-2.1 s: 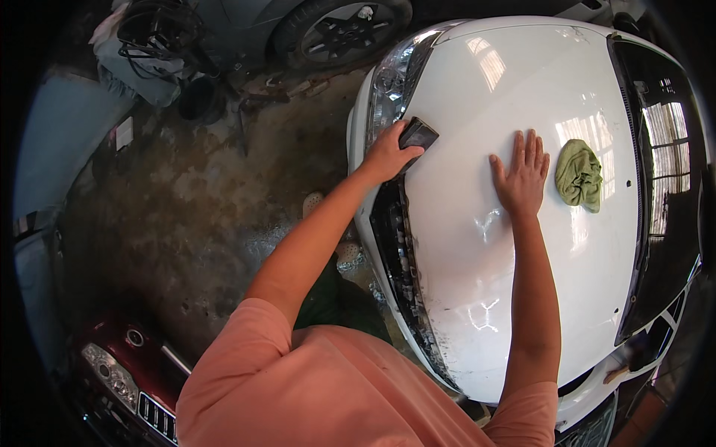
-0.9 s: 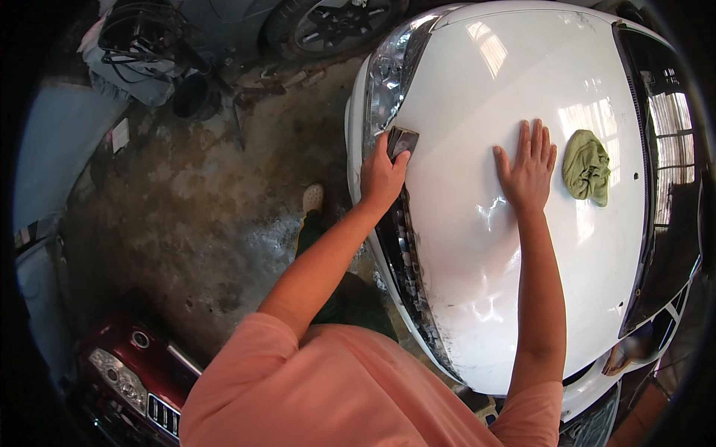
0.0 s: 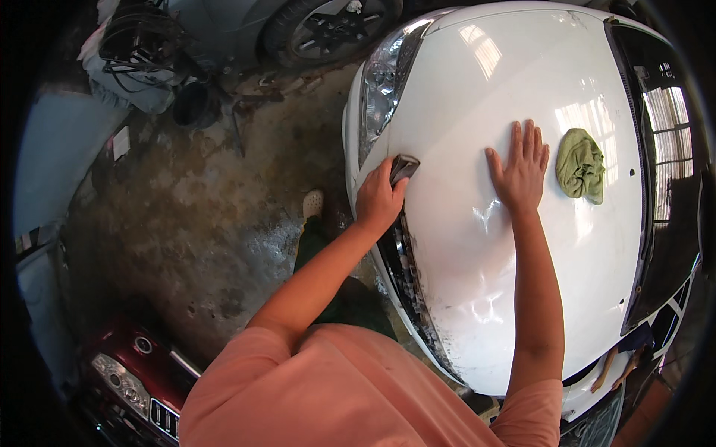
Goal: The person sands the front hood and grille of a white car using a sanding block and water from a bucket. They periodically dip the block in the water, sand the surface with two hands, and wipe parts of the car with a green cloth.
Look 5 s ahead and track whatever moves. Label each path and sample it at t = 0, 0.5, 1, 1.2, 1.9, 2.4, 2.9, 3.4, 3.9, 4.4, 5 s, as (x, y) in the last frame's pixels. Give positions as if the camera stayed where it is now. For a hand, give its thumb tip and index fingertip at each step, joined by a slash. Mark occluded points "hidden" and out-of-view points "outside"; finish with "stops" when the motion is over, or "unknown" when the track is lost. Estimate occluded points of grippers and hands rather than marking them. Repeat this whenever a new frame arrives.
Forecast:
dark sanding block: (402, 171) (391, 140) (393, 168) (391, 139) (406, 182) (406, 180) (413, 198) (401, 144) (389, 138) (392, 140) (377, 206)
left hand: (406, 180)/(392, 158) (399, 156)/(380, 136) (400, 168)/(380, 152) (396, 146)/(375, 131) (410, 193)/(392, 174) (410, 191)/(394, 170) (413, 208)/(400, 186) (405, 152)/(384, 133) (393, 145)/(372, 130) (394, 147)/(375, 131) (377, 200)/(362, 187)

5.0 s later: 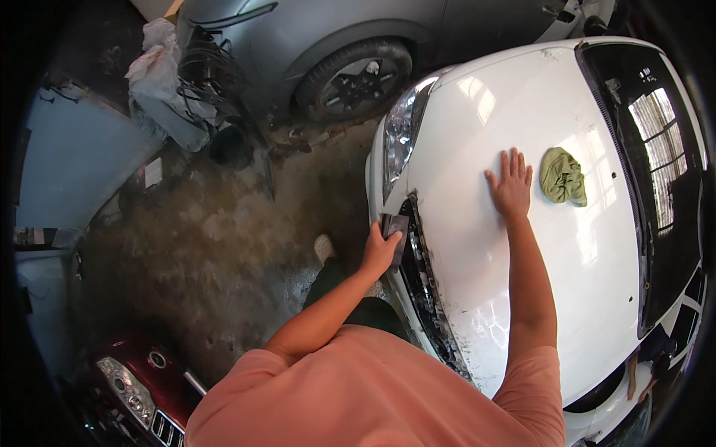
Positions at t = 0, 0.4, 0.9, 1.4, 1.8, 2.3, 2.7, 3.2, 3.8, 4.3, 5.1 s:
dark sanding block: (394, 232) (346, 208) (344, 201) (413, 182) (417, 189) (424, 154) (421, 181) (424, 154) (428, 158) (432, 169) (431, 187)
left hand: (394, 227)/(381, 218) (345, 210)/(340, 206) (337, 211)/(339, 218) (249, 316)/(251, 317) (287, 341)/(292, 345) (276, 324)/(281, 325) (284, 331)/(288, 332) unknown
right hand: (486, 168)/(503, 148) (351, 222)/(362, 204) (348, 215)/(346, 186) (409, 196)/(397, 189) (413, 200)/(403, 192) (417, 166)/(411, 158) (416, 192)/(408, 184) (417, 161)/(412, 155) (420, 167)/(417, 160) (426, 176)/(419, 166) (428, 200)/(416, 193)

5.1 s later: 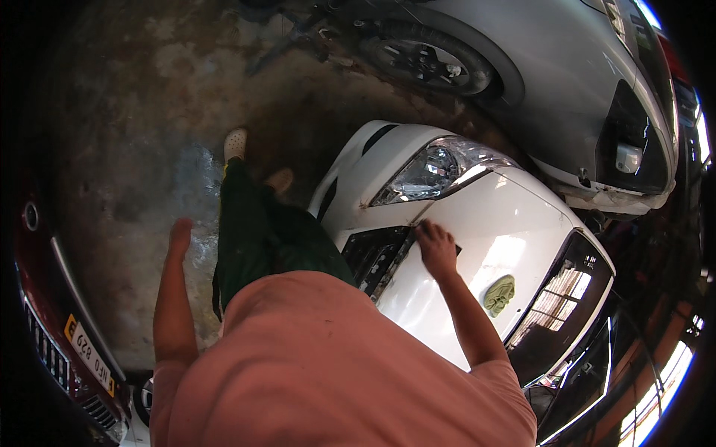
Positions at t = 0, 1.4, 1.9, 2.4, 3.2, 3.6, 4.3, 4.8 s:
dark sanding block: (434, 237) (433, 226) (428, 226) (449, 210) (428, 232) (433, 235) (438, 237) (439, 235)
right hand: (423, 242)/(419, 228) (429, 227)/(423, 218) (418, 232)/(414, 225) (438, 212)/(435, 204) (424, 232)/(422, 222) (424, 237)/(423, 227) (426, 243)/(423, 235) (427, 237)/(426, 229)

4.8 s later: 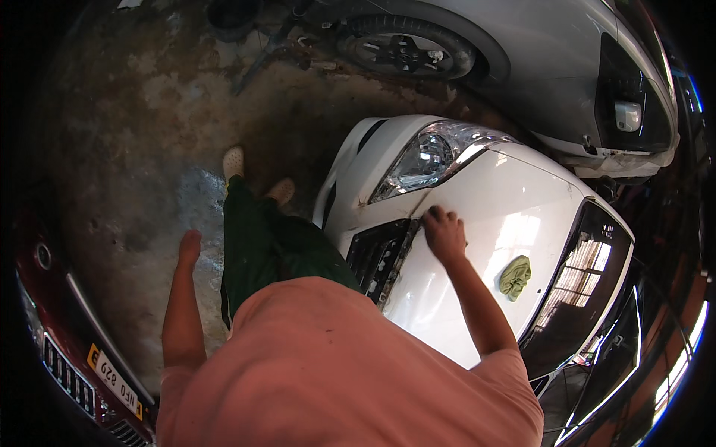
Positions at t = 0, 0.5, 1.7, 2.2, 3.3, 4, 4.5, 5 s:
dark sanding block: (441, 222) (435, 231) (364, 298) (312, 255) (309, 182) (302, 175) (304, 182) (306, 206)
left hand: (197, 233)/(198, 232) (191, 226)/(192, 225) (404, 235)/(427, 214) (383, 227)/(413, 212) (428, 183)/(455, 178) (437, 204)/(464, 205) (420, 213)/(462, 220) (427, 212)/(467, 219)
right hand: (429, 227)/(426, 218) (424, 232)/(421, 225) (359, 297)/(370, 295) (308, 253)/(321, 256) (305, 181)/(315, 181) (300, 173)/(306, 171) (299, 181)/(304, 180) (296, 205)/(302, 205)

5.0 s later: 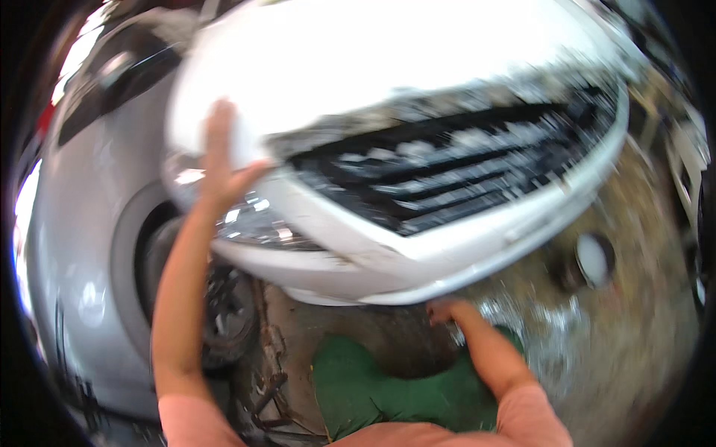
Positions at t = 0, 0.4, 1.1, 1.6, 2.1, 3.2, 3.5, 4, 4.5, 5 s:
dark sanding block: (432, 312) (556, 294) (561, 291) (538, 337) (517, 381) (280, 148) (240, 143) (273, 161) (248, 156) (253, 162)
small dark water bucket: (590, 260) (590, 260) (580, 267) (558, 301) (524, 338) (484, 356) stops
left hand: (273, 162)/(235, 101) (236, 150)/(223, 107) (252, 175)/(221, 109) (274, 178)/(232, 107) (217, 93)/(208, 77) (183, 100)/(186, 103) (183, 104)/(189, 110) (180, 106)/(187, 110) stops
right hand: (436, 327)/(433, 317) (548, 300)/(568, 278) (565, 290)/(574, 288) (534, 334)/(546, 326) (502, 382)/(512, 369) (300, 170)/(269, 156) (260, 161)/(238, 156) (289, 177)/(260, 170) (273, 174)/(245, 169) (277, 175)/(247, 176)

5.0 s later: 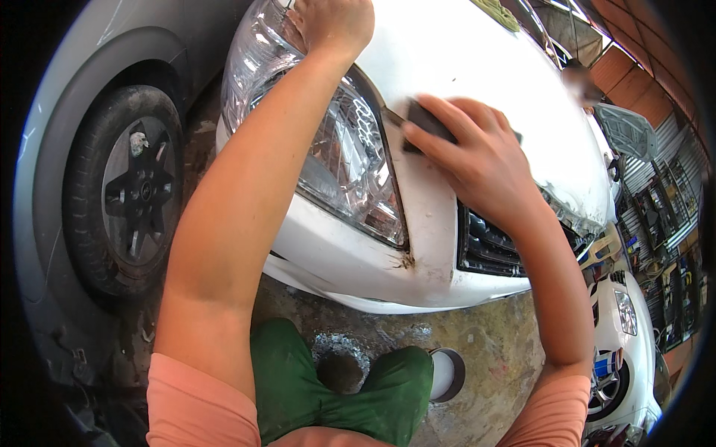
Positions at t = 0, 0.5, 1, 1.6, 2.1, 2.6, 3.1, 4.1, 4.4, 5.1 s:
dark sanding block: (434, 126) (477, 145) (484, 82) (510, 137) (480, 103) (455, 43) (439, 75) (468, 118) (591, 204) (574, 174)
right hand: (443, 157)/(418, 131) (471, 155)/(459, 133) (476, 115)/(470, 88) (500, 153)/(499, 125) (471, 121)/(469, 92) (452, 71)/(444, 52) (445, 92)/(444, 74) (470, 134)/(470, 116) (590, 205)/(594, 196) (575, 181)/(576, 174)

